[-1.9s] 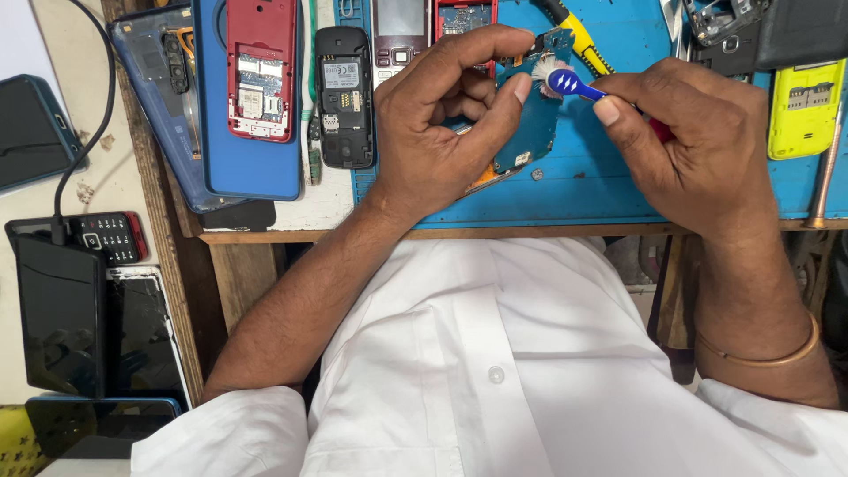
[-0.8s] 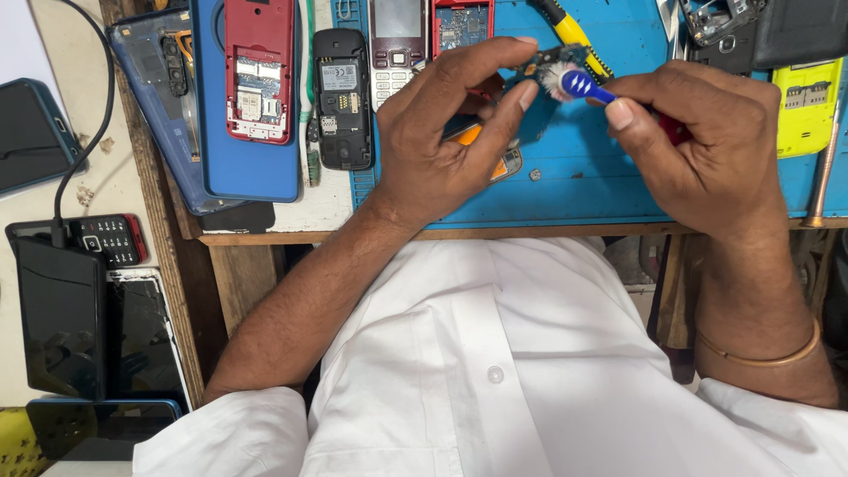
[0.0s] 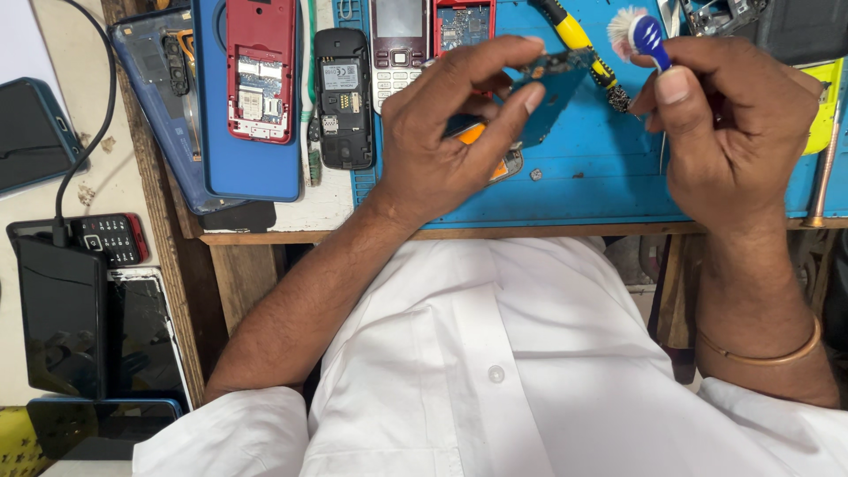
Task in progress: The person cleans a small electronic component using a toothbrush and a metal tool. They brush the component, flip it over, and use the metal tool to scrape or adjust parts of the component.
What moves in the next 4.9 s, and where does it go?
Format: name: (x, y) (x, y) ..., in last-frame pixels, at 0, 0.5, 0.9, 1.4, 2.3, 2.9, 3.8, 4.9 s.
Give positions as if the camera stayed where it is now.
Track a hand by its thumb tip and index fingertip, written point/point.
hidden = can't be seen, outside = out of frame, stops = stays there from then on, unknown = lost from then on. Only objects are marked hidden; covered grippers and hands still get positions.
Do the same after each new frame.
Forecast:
teal and silver phone circuit board: (546, 95) (537, 97) (533, 99) (537, 88) (531, 109) (539, 106) (564, 74) (532, 121)
pink, white and blue toothbrush: (678, 85) (636, 112) (628, 113) (639, 105) (623, 141) (636, 132) (665, 108) (632, 146)
left hand: (535, 97)/(531, 53) (526, 92)/(520, 52) (513, 83)/(508, 43) (512, 76)/(508, 50) (507, 74)/(509, 33) (507, 78)/(517, 42) (529, 89)/(517, 4) (513, 87)/(528, 71)
right hand: (663, 79)/(645, 72) (610, 99)/(615, 85) (602, 98)/(609, 84) (604, 98)/(613, 83) (566, 138)/(584, 137) (579, 129)/(590, 121) (607, 106)/(610, 102) (567, 147)/(569, 129)

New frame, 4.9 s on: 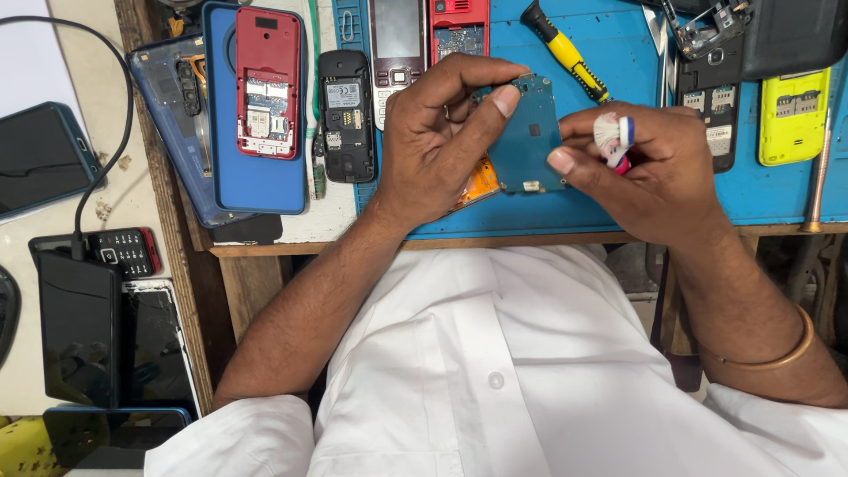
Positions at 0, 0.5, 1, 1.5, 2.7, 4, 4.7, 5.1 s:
teal and silver phone circuit board: (522, 134) (543, 123) (548, 150) (557, 144) (569, 142) (561, 115) (557, 153) (564, 140)
pink, white and blue toothbrush: (617, 155) (639, 133) (660, 115) (664, 112) (686, 93) (670, 115) (653, 128) (663, 129)
left hand: (503, 103)/(516, 88) (520, 112)/(538, 72) (542, 139)/(554, 102) (553, 142)/(561, 102) (548, 145)/(551, 139) (529, 117)/(530, 66) (536, 139)/(563, 121) (521, 124)/(560, 119)
right hand: (557, 157)/(558, 140) (584, 136)/(581, 127) (592, 118)/(604, 94) (606, 111)/(616, 93) (646, 82)/(620, 112) (608, 122)/(602, 117) (574, 130)/(601, 89) (584, 131)/(609, 93)

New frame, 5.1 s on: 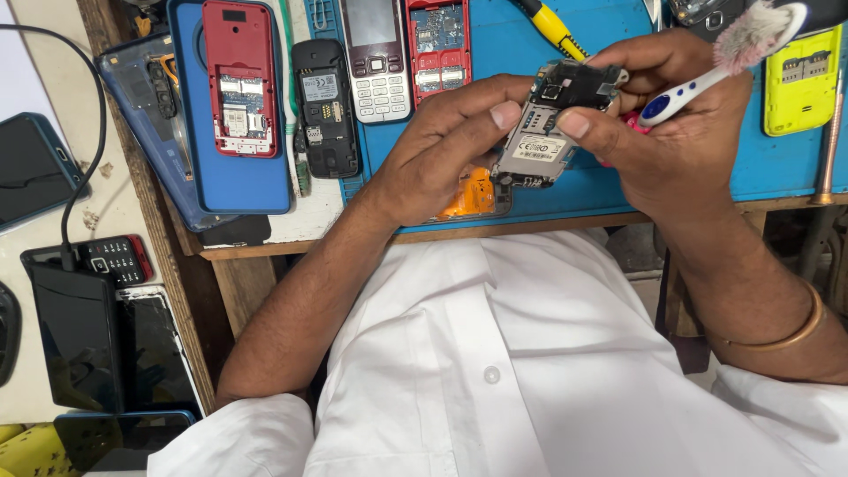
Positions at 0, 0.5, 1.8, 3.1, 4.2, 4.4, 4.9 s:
teal and silver phone circuit board: (553, 125) (546, 134) (562, 125) (484, 95) (488, 98) stops
pink, white and blue toothbrush: (657, 107) (646, 119) (665, 109) (653, 116) (609, 148) (612, 145) (616, 147)
left hand: (505, 110)/(548, 102) (506, 112)/(537, 125) (523, 140)/(544, 108) (453, 108)/(441, 36) (462, 119)/(439, 37) (465, 114)/(442, 26) (463, 121)/(447, 36)
right hand: (574, 114)/(599, 71) (564, 131)/(586, 85) (579, 118)/(600, 73) (575, 99)/(590, 82) (547, 126)/(544, 85) (552, 123)/(552, 79) (551, 124)/(555, 65)

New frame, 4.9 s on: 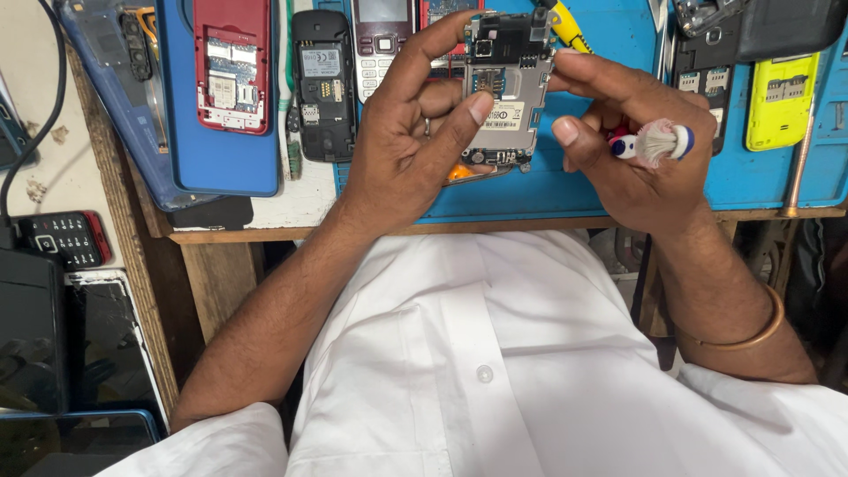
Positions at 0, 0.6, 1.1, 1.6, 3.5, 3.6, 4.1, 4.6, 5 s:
teal and silver phone circuit board: (506, 91) (507, 93) (503, 77) (513, 64) (566, 67) (574, 52) (591, 38) (554, 47) (520, 73)
pink, white and blue toothbrush: (624, 146) (627, 147) (614, 112) (630, 118) (665, 118) (665, 112) (688, 95) (658, 95) (617, 109)
left hand: (476, 108)/(467, 18) (480, 109)/(471, 23) (486, 82)/outside (488, 76)/outside unknown
right hand: (560, 119)/(570, 59) (564, 124)/(571, 71) (564, 116)/(568, 39) (569, 120)/(591, 9) (600, 112)/(592, 88) (602, 107)/(594, 83) (629, 81)/(619, 61) (601, 82)/(576, 65) (558, 108)/(551, 64)

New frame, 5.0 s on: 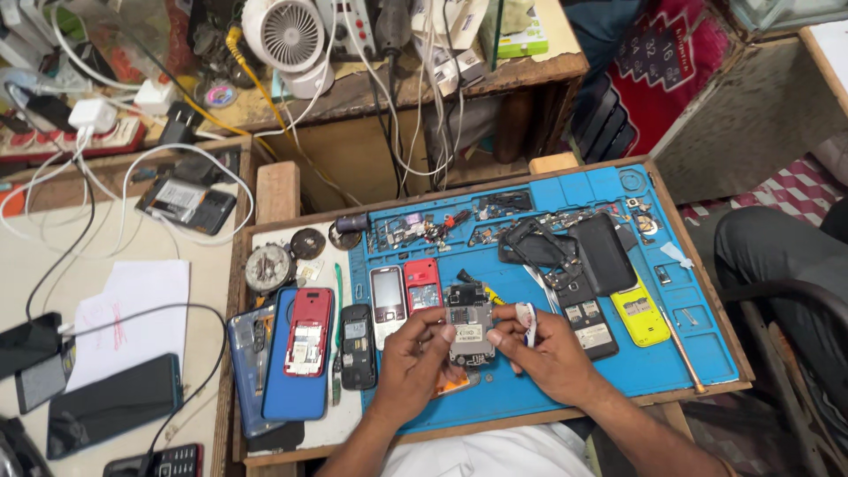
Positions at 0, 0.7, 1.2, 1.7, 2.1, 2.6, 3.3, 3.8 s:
teal and silver phone circuit board: (469, 325) (469, 310) (463, 306) (457, 300) (459, 303) (478, 311) (483, 329) (481, 332)
pink, white and blue toothbrush: (529, 337) (541, 342) (533, 334) (535, 314) (536, 319) (537, 325) (535, 341) (537, 342)
left hand: (449, 332)/(455, 317) (448, 326)/(455, 307) (443, 322)/(450, 305) (432, 313)/(446, 301) (436, 316)/(448, 303) (459, 339)/(462, 308) (483, 369)/(469, 326) (493, 369)/(469, 322)
right hand: (494, 339)/(488, 319) (501, 343)/(495, 310) (502, 347)/(496, 305) (522, 320)/(512, 287) (516, 328)/(505, 305) (513, 335)/(504, 309) (503, 351)/(500, 338) (508, 351)/(507, 341)

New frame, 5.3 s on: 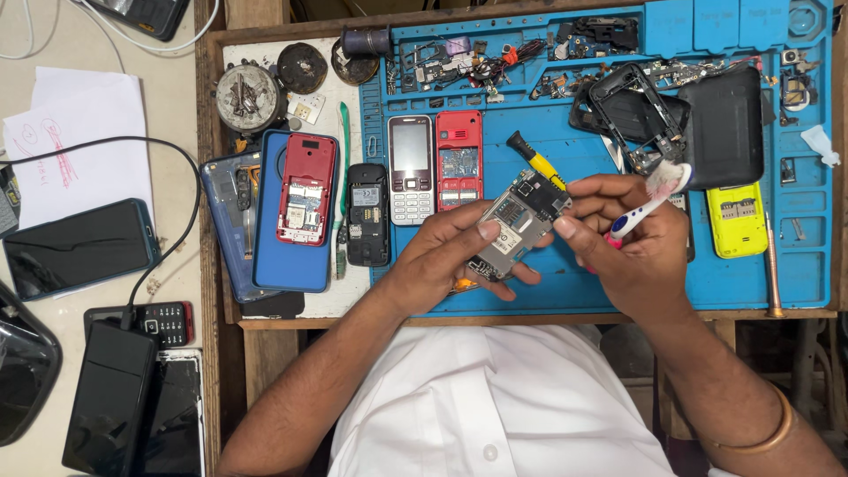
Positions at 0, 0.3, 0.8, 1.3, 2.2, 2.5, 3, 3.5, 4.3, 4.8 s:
teal and silver phone circuit board: (519, 225) (523, 232) (528, 240) (533, 236) (457, 177) (442, 174) (434, 175) (453, 176) (462, 170) (494, 190)
pink, white and blue toothbrush: (621, 224) (625, 222) (625, 222) (630, 222) (579, 202) (604, 182) (611, 191) (550, 240) (540, 217) (540, 217)
left hand: (489, 223)/(529, 212) (496, 232)/(535, 230) (507, 251)/(534, 252) (511, 252)/(539, 251) (418, 178)/(470, 188) (417, 184)/(448, 176) (404, 187)/(434, 179) (431, 185)/(464, 182) (458, 199)/(476, 169) (480, 224)/(472, 151)
right hand: (566, 225)/(577, 192) (572, 222)/(574, 186) (573, 221)/(569, 185) (579, 221)/(575, 186) (551, 211)/(540, 147) (560, 206)/(618, 99) (614, 184)/(578, 164) (542, 246)/(538, 216) (585, 190)/(599, 160) (529, 244)/(533, 193)

